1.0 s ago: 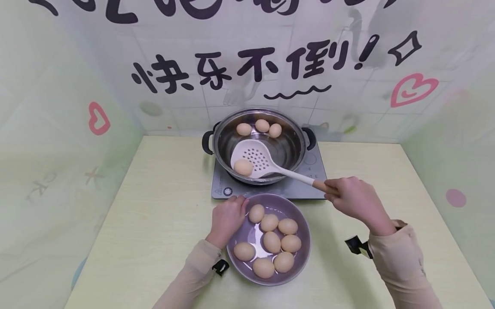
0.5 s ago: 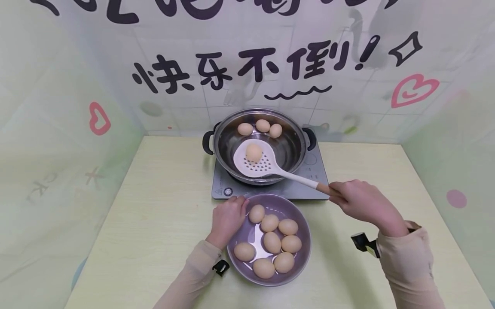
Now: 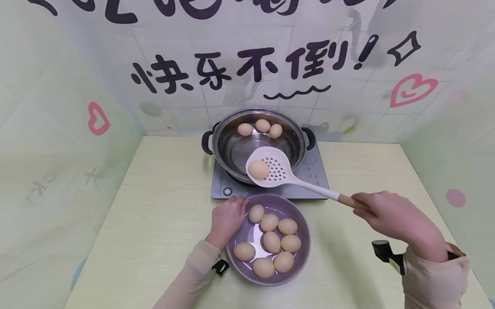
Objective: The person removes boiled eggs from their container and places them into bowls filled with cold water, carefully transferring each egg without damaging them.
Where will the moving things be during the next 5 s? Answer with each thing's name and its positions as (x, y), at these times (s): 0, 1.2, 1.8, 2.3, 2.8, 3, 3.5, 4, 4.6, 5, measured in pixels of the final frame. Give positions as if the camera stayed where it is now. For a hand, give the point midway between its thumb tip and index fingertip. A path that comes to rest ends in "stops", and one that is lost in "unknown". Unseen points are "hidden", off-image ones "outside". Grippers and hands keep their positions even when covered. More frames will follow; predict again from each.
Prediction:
white slotted spoon with wooden handle: (292, 179) (299, 224) (295, 222) (297, 209) (298, 146) (296, 126) (286, 125) (275, 134) (260, 145) (260, 154)
brown egg: (259, 170) (262, 225) (262, 250) stops
brown egg: (245, 130) (245, 130) (245, 130) (245, 130) (245, 130) (245, 130) (245, 130) (238, 142) (229, 157) (233, 164)
right hand: (348, 211) (360, 251) (356, 243) (361, 233) (351, 181) (340, 160) (320, 151) (311, 156) (301, 167) (301, 177)

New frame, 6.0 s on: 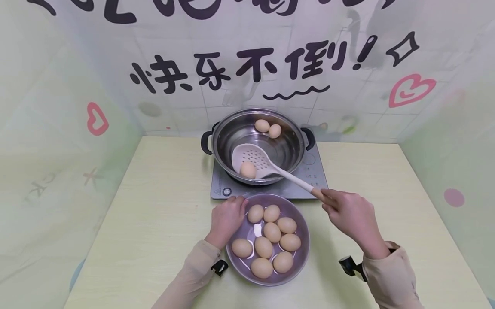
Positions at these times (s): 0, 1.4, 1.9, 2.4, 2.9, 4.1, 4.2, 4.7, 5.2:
white slotted spoon with wooden handle: (273, 168) (288, 175) (296, 198) (295, 213) (292, 207) (293, 124) (293, 123) (292, 133) (288, 154)
brown egg: (247, 169) (259, 172) (264, 197) (265, 216) (244, 229) stops
brown egg: (275, 131) (275, 131) (275, 131) (275, 131) (275, 131) (275, 131) (274, 131) (275, 141) (271, 163)
right hand: (314, 197) (338, 207) (354, 234) (351, 248) (349, 243) (338, 151) (337, 150) (337, 157) (337, 175)

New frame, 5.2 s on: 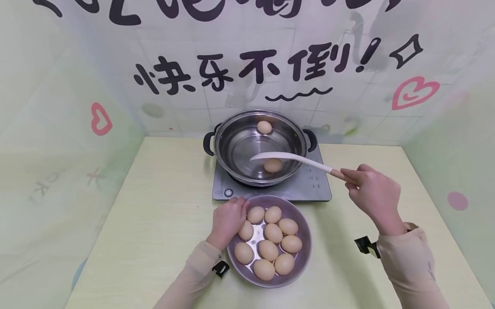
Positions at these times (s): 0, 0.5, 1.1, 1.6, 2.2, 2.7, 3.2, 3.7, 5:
white slotted spoon with wooden handle: (290, 155) (287, 167) (280, 166) (277, 169) (279, 168) (291, 173) (301, 204) (298, 205) (289, 121)
brown egg: (273, 165) (268, 175) (258, 174) (249, 172) (250, 160) (260, 170) (266, 207) (256, 238) (256, 238)
right hand: (339, 177) (339, 188) (329, 191) (320, 193) (319, 194) (340, 204) (359, 238) (354, 243) (326, 150)

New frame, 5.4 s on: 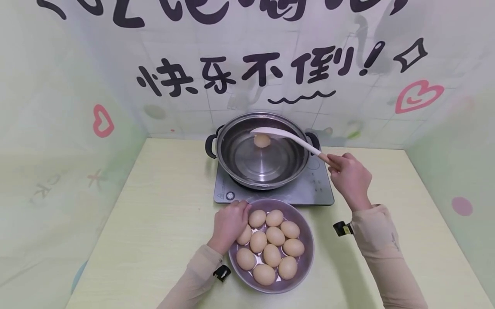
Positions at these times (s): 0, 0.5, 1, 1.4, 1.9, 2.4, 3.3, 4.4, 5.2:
white slotted spoon with wooden handle: (286, 134) (279, 150) (271, 167) (275, 173) (270, 173) (274, 171) (305, 194) (297, 201) (350, 157)
brown egg: (262, 140) (257, 156) (247, 175) (247, 175) (247, 172) (250, 168) (280, 190) (283, 245) (283, 245)
right hand: (324, 161) (323, 176) (321, 195) (318, 201) (313, 204) (313, 200) (357, 233) (358, 244) (365, 211)

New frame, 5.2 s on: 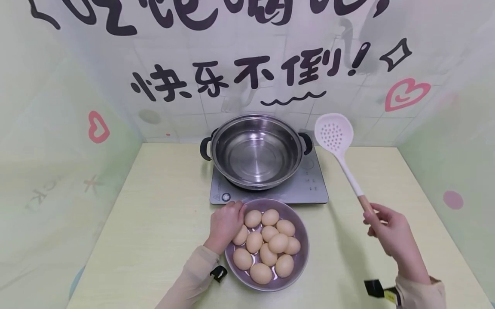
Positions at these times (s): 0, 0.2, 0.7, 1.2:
white slotted spoon with wooden handle: (340, 155) (342, 156) (334, 165) hidden
right hand: (357, 207) (355, 198) (341, 198) unknown

